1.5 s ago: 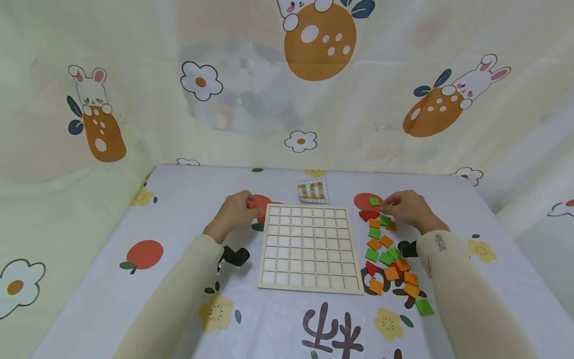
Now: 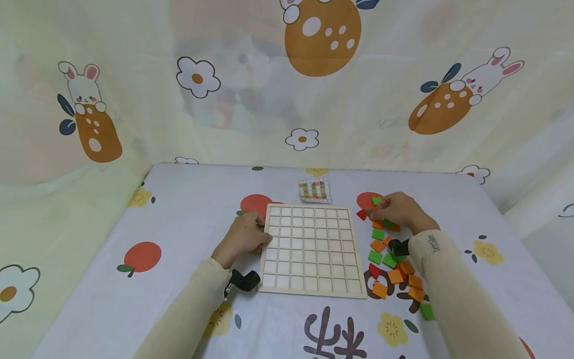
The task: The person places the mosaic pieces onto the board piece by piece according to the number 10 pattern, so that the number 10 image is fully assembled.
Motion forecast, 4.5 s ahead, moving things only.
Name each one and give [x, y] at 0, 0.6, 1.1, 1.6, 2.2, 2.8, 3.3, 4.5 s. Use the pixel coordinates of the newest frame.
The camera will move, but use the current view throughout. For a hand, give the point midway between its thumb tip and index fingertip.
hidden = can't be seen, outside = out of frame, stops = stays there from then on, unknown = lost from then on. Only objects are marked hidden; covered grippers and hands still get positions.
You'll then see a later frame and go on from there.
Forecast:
red quarter-circle tile: [370, 213] [370, 213] [366, 208] [347, 214] [337, 218] [334, 221] stops
right hand: [381, 215] [379, 214] [373, 204] [355, 207] [343, 212] [339, 213] stops

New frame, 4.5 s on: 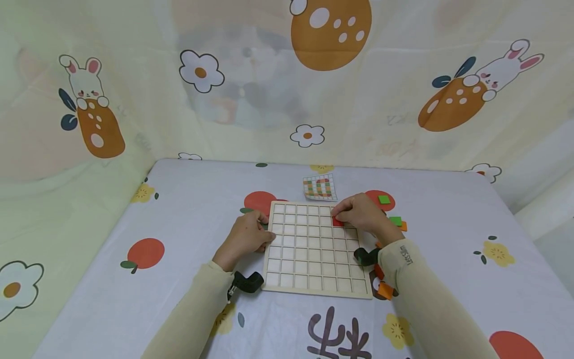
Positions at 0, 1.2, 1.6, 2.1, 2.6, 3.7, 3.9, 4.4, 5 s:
orange square tile: [403, 226] [403, 226] [403, 226] [403, 224] [401, 213] [335, 214] [332, 214] [328, 218] [326, 220]
right hand: [342, 214] [404, 212] [406, 225] [408, 220] [408, 208] [345, 209] [343, 209] [339, 211] [337, 213]

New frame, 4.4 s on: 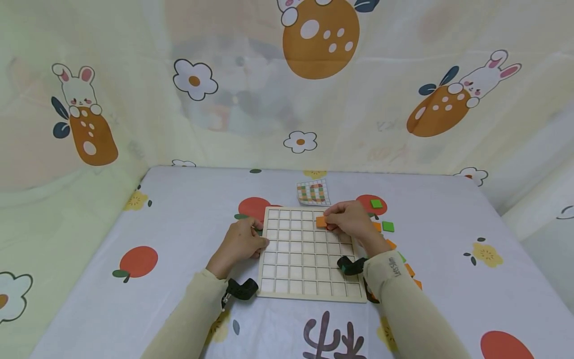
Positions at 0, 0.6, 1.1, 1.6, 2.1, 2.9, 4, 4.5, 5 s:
red quarter-circle tile: [360, 216] [360, 216] [360, 216] [360, 216] [360, 216] [357, 216] [348, 215] [335, 215] [323, 216]
right hand: [332, 215] [330, 217] [330, 217] [338, 210] [371, 211] [364, 215] [356, 210] [344, 209] [332, 210]

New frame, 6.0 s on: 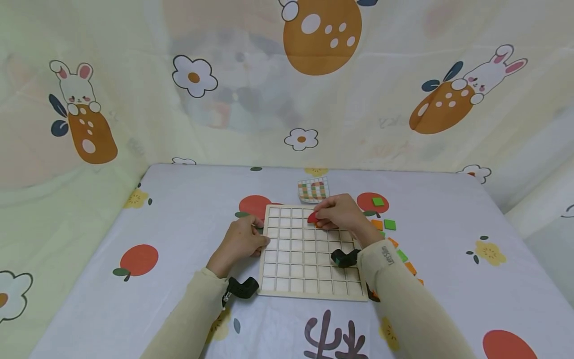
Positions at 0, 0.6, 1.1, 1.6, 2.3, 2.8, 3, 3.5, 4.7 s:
green square tile: [378, 201] [378, 201] [378, 201] [378, 201] [377, 201] [377, 201] [376, 202] [373, 205] [338, 231]
right hand: [322, 212] [320, 214] [319, 215] [319, 217] [348, 205] [386, 200] [383, 202] [381, 200] [347, 224]

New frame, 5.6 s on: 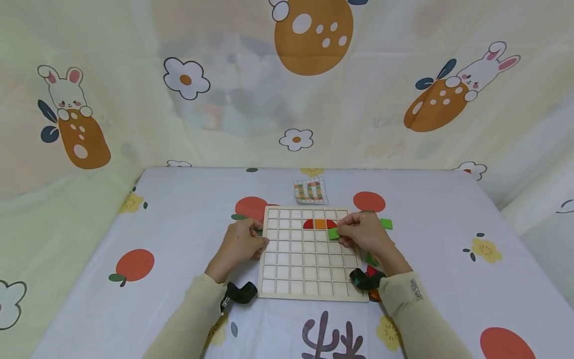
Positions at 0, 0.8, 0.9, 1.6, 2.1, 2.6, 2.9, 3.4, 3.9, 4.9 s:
green square tile: [387, 223] [387, 223] [387, 223] [385, 224] [385, 224] [384, 225] [385, 220] [360, 214] [321, 228] [309, 234]
right hand: [343, 226] [345, 227] [348, 225] [389, 219] [389, 225] [390, 221] [391, 214] [369, 210] [331, 221] [320, 227]

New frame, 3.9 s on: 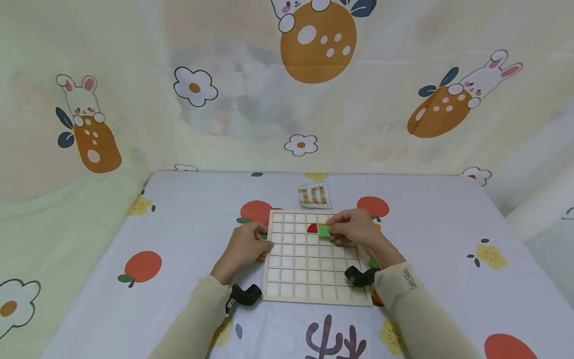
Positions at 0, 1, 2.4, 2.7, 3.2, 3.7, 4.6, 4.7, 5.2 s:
green square tile: [325, 231] [313, 237] stops
orange square tile: [377, 227] [377, 227] [377, 227] [375, 229] [375, 228] [376, 228] [346, 245] [345, 247] [341, 250]
right hand: [334, 225] [323, 231] [380, 223] [381, 229] [381, 226] [381, 223] [355, 238] [354, 240] [351, 242]

